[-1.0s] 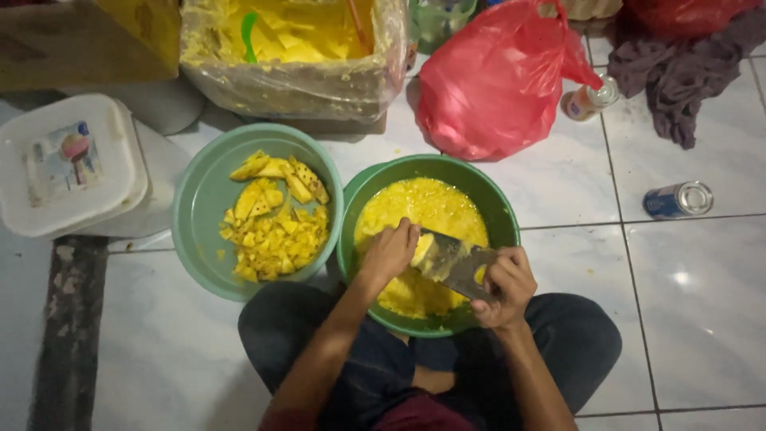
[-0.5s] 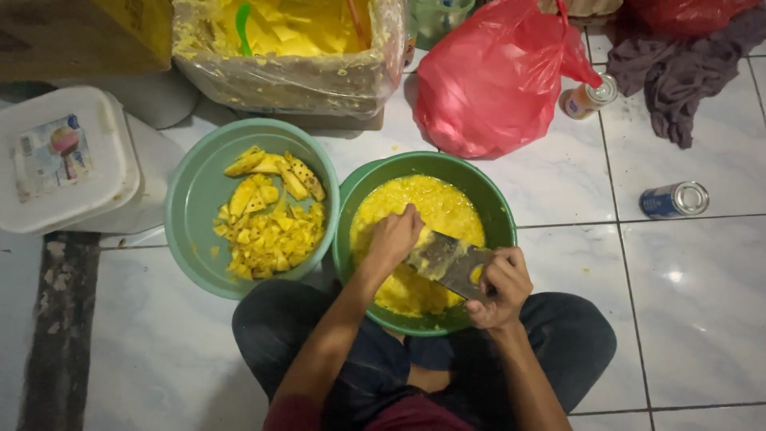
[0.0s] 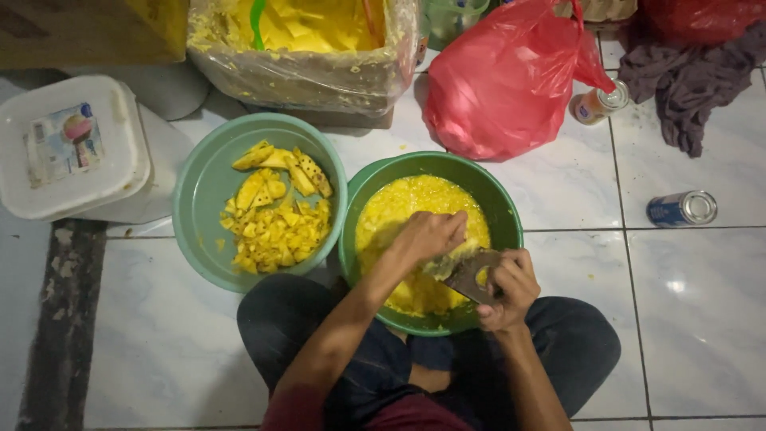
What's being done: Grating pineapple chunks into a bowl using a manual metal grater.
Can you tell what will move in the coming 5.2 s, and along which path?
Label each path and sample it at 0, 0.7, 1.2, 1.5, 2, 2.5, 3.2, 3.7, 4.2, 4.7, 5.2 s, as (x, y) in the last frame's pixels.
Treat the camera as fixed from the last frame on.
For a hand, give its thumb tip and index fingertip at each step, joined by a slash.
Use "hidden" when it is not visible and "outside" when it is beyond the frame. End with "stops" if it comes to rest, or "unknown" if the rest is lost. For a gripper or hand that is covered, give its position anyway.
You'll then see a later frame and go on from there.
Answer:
flat metal grater: (462, 269) (449, 259) (447, 257) (447, 257) (450, 261) (455, 267) (448, 259) stops
pineapple chunk: (423, 240) (417, 245) (406, 242) (407, 248) (418, 243) (416, 240) (414, 237) (406, 231) (407, 230) (409, 233) (419, 237)
left hand: (461, 225)/(458, 223) (413, 231)/(405, 229) (396, 228)/(397, 227) (399, 223)/(397, 231) (411, 225)/(409, 231) (463, 223)/(462, 214) (409, 221)/(401, 216) (399, 215)/(393, 210) (401, 217)/(393, 212) (404, 216)/(396, 218) (412, 221)/(407, 222)
right hand: (475, 318)/(489, 295) (473, 309)/(485, 293) (474, 305)/(488, 292) (475, 301)/(488, 288) (473, 302)/(484, 293) (484, 317)/(489, 297) (484, 312)/(489, 296) (474, 314)/(483, 294) (470, 310)/(482, 296) (468, 308)/(481, 291) (476, 306)/(488, 294)

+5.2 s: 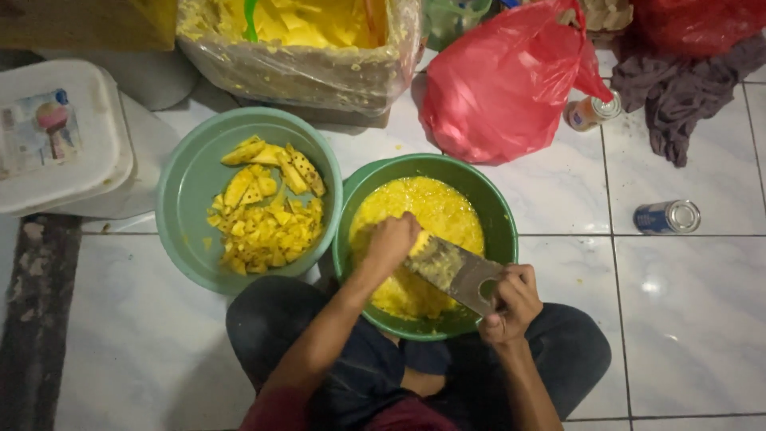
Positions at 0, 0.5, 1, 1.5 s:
pineapple chunk: (419, 242) (433, 250) stops
left hand: (413, 226)/(406, 225) (434, 246)/(426, 239) (431, 237)/(431, 233) (429, 240)/(427, 237)
right hand: (488, 325)/(495, 309) (481, 323)/(492, 308) (482, 313)/(495, 307) (483, 308)/(497, 307)

